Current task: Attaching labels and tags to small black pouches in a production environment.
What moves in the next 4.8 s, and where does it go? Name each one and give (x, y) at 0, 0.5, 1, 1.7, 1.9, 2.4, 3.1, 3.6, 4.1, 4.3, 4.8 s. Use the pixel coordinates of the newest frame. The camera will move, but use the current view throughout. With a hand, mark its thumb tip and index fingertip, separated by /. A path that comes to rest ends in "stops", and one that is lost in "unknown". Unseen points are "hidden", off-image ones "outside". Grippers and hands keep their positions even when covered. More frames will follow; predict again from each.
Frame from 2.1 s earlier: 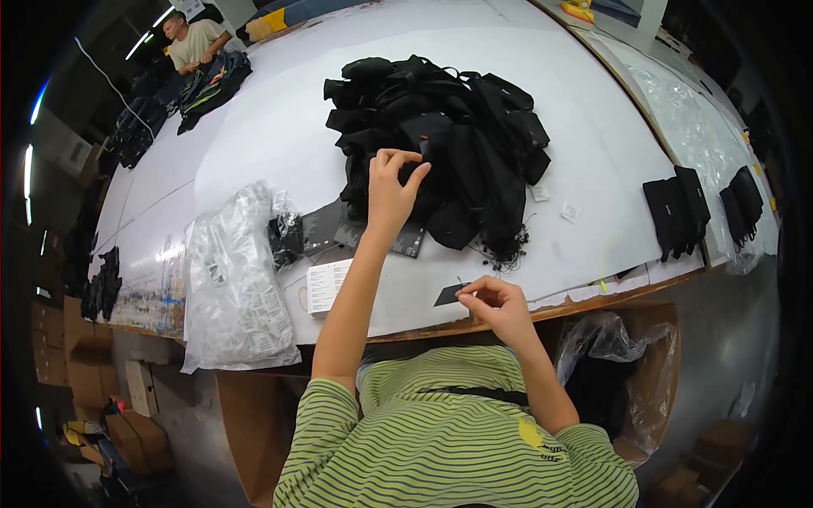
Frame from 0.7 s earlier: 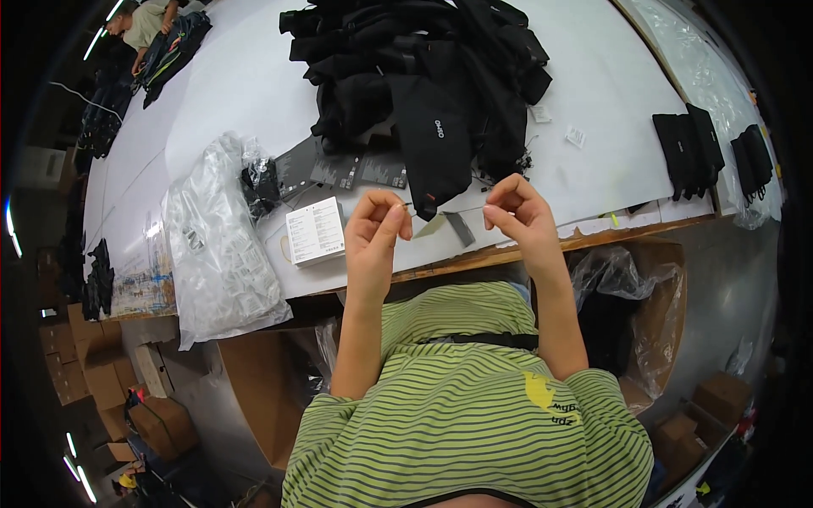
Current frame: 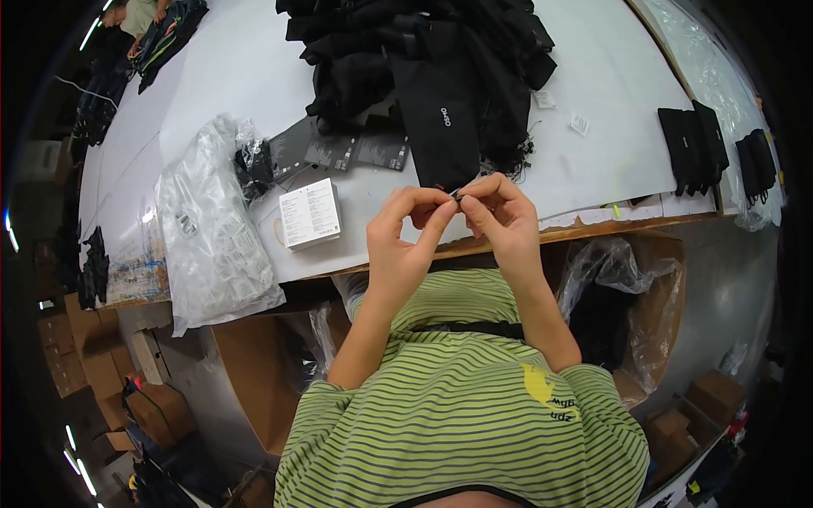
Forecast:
black zip pouch: (437, 123) (436, 126) (436, 126) (460, 150) (451, 185) (417, 231) (384, 244) (335, 240) (333, 267) (333, 274) (401, 314)
black and white hang tag with string: hidden hidden hidden (501, 257) (497, 254) (479, 265) (457, 279) (466, 259) (499, 228) (504, 188) (443, 169)
left hand: (450, 208)/(444, 204) (447, 207)/(441, 199) (449, 215)/(443, 206) (470, 231)/(471, 211) (433, 207)/(438, 188) (408, 248)/(406, 239) (377, 271)/(370, 264) (352, 264)/(336, 249) (343, 283)/(329, 271) (341, 289)/(328, 278) (410, 331)/(404, 314)
right hand: (466, 200)/(465, 197) (465, 197)/(462, 195) (465, 208)/(464, 208) (472, 172)/(479, 159) (477, 187)/(479, 177) (433, 209)/(439, 204) (400, 202)/(399, 201) (450, 241)/(416, 215) (502, 247)/(466, 207) (509, 201)/(495, 175) (448, 172)/(436, 176)

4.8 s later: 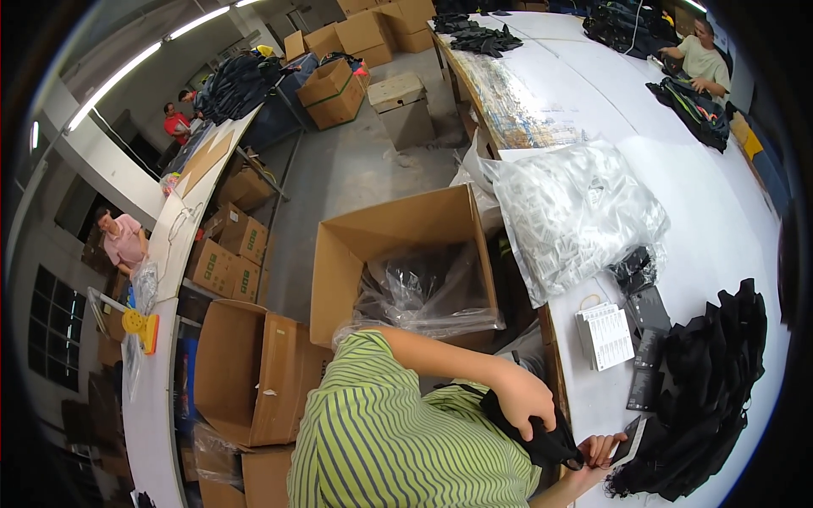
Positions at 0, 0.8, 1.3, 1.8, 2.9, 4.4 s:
black zip pouch: (539, 432) (565, 437) (559, 441) (558, 448) (555, 452) (630, 395)
handful of small white packets: hidden hidden hidden hidden (590, 155) (642, 402)
left hand: (526, 441)/(535, 431) (545, 448)/(558, 441) (637, 346)/(641, 340) (587, 193)/(590, 190) (600, 165)/(589, 167) (624, 395)/(629, 382)
right hand: (625, 445)/(624, 437) (577, 449)/(576, 462) (534, 480)/(547, 479) (539, 482)/(549, 485) (542, 481)/(540, 489) (615, 446)/(618, 448)

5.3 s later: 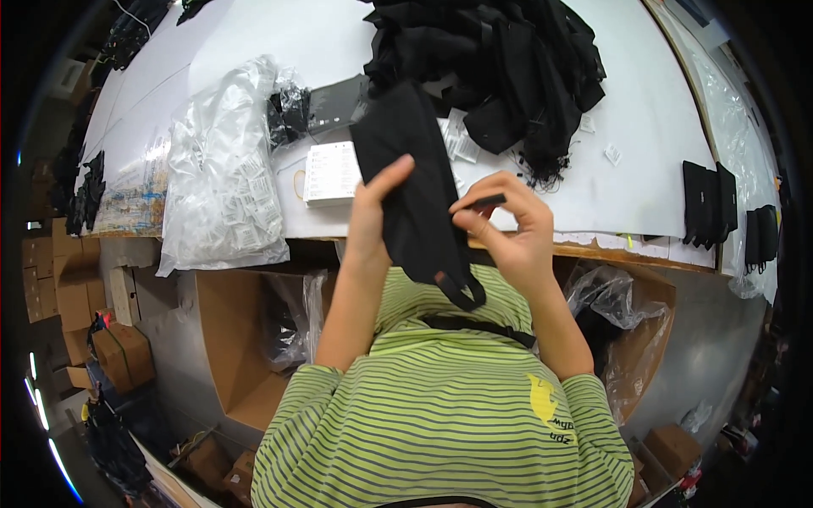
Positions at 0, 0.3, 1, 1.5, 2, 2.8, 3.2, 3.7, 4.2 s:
black zip pouch: (413, 188) (399, 171) (449, 197) (479, 214) (675, 168) (699, 196) stops
black and white hang tag with string: hidden hidden hidden hidden (343, 166) (333, 166) (322, 166) (350, 158) (448, 176)
left hand: (407, 165)/(413, 154) (370, 150)/(386, 141) (396, 214)/(379, 166) (401, 206)/(395, 179) (327, 162)/(313, 141) (329, 160)/(298, 144) (314, 161)/(295, 156) (361, 151)/(339, 145) (458, 179)/(454, 169)
right hand: (459, 216)/(463, 207) (471, 234)/(478, 199) (504, 215)/(504, 174) (523, 238)/(518, 206) (683, 205)/(689, 194) (577, 160)/(580, 160) (567, 135)/(573, 139) (620, 80)/(615, 77) (474, 176)/(478, 177)

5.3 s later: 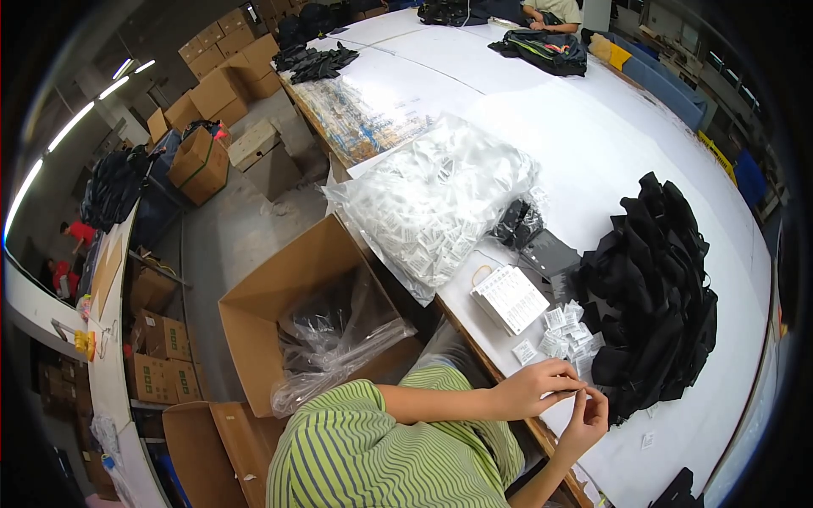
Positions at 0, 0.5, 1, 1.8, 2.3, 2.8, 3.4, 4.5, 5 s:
black zip pouch: hidden hidden hidden (634, 270) (599, 313) (585, 319) (574, 323) (570, 333) (572, 333)
black and white hang tag with string: (563, 391) (570, 408) (537, 420) (567, 416) (591, 384) (579, 394) (573, 395) (577, 402) (580, 404)
left hand: (565, 397)/(580, 385) (565, 414)/(594, 403) (552, 415)/(551, 411) (610, 292)/(611, 284) (607, 358)/(612, 362) (582, 369)/(581, 364) (585, 357)/(581, 360) (586, 386)/(576, 388) (588, 388)/(581, 389)
right hand: (581, 390)/(583, 391) (589, 407)/(591, 407) (553, 421)/(561, 422) (586, 413)/(584, 414) (606, 367)/(609, 365) (590, 373)/(592, 370) (609, 380)/(609, 379) (608, 376)/(597, 379) (606, 380)/(600, 378)

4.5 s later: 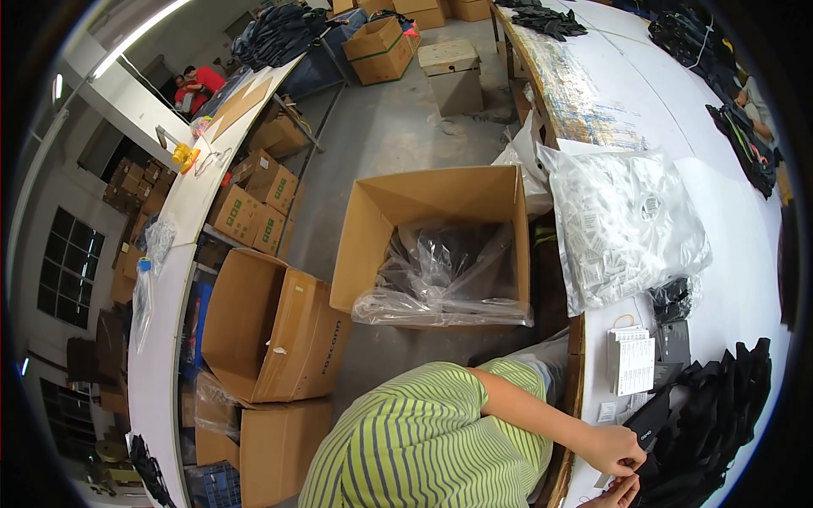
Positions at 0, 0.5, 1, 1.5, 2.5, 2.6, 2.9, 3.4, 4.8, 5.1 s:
black zip pouch: (648, 422) (648, 422) (648, 423) (648, 420) (631, 436) (631, 435) (642, 445) (617, 452) (552, 465) (551, 470)
black and white hang tag with string: (606, 479) (606, 482) (605, 483) hidden hidden hidden (582, 472) (585, 476) outside outside
left hand: (627, 473)/(620, 469) (628, 476)/(622, 473) (626, 477)/(621, 473) (620, 482)/(622, 473) (559, 500)/(566, 496) (560, 500)/(567, 496) (615, 450)/(632, 450) (608, 441)/(623, 445) (543, 456)/(552, 445) (541, 464)/(550, 452)
right hand: (639, 477)/(630, 472) (635, 478)/(631, 472) (637, 478)/(634, 473) (634, 482)/(626, 475) (596, 455)/(630, 451) (598, 456)/(628, 452) (620, 479)/(626, 471) (608, 488)/(610, 476) outside outside

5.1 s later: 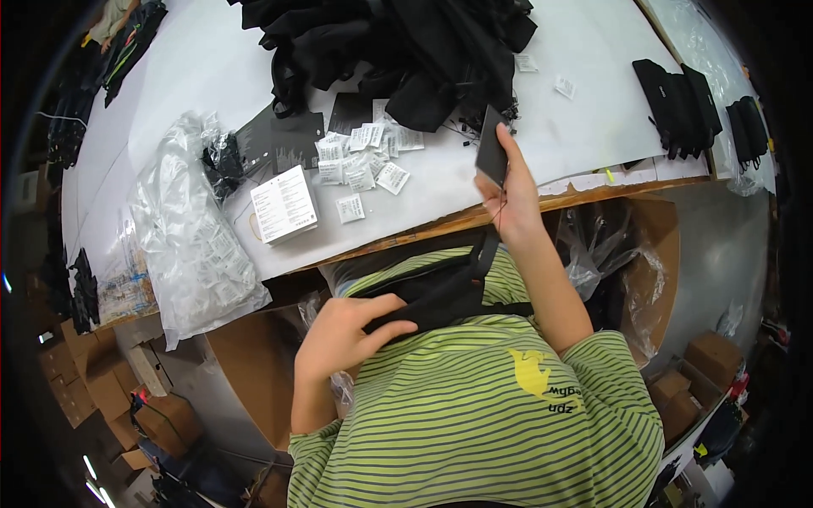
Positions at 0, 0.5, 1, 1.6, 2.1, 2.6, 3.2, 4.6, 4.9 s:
black zip pouch: (426, 295) (439, 268) (434, 259) (410, 190) (386, 184) (416, 210) (364, 183) (425, 210) (501, 135)
left hand: (412, 326)/(399, 309) (431, 297)/(425, 276) (358, 174)/(352, 158) (334, 166)/(280, 133) (390, 187)/(381, 166) (427, 218)/(423, 195) (358, 176)/(369, 161) (367, 216)/(366, 193) (322, 391)/(297, 344)
right hand: (501, 125)/(491, 144) (449, 294)/(465, 272) (468, 278)/(478, 258) (463, 220)/(465, 206) (459, 185)/(454, 203) (438, 135)/(445, 126) (437, 255)/(442, 243) (518, 204)/(505, 188) (583, 159)/(578, 140)

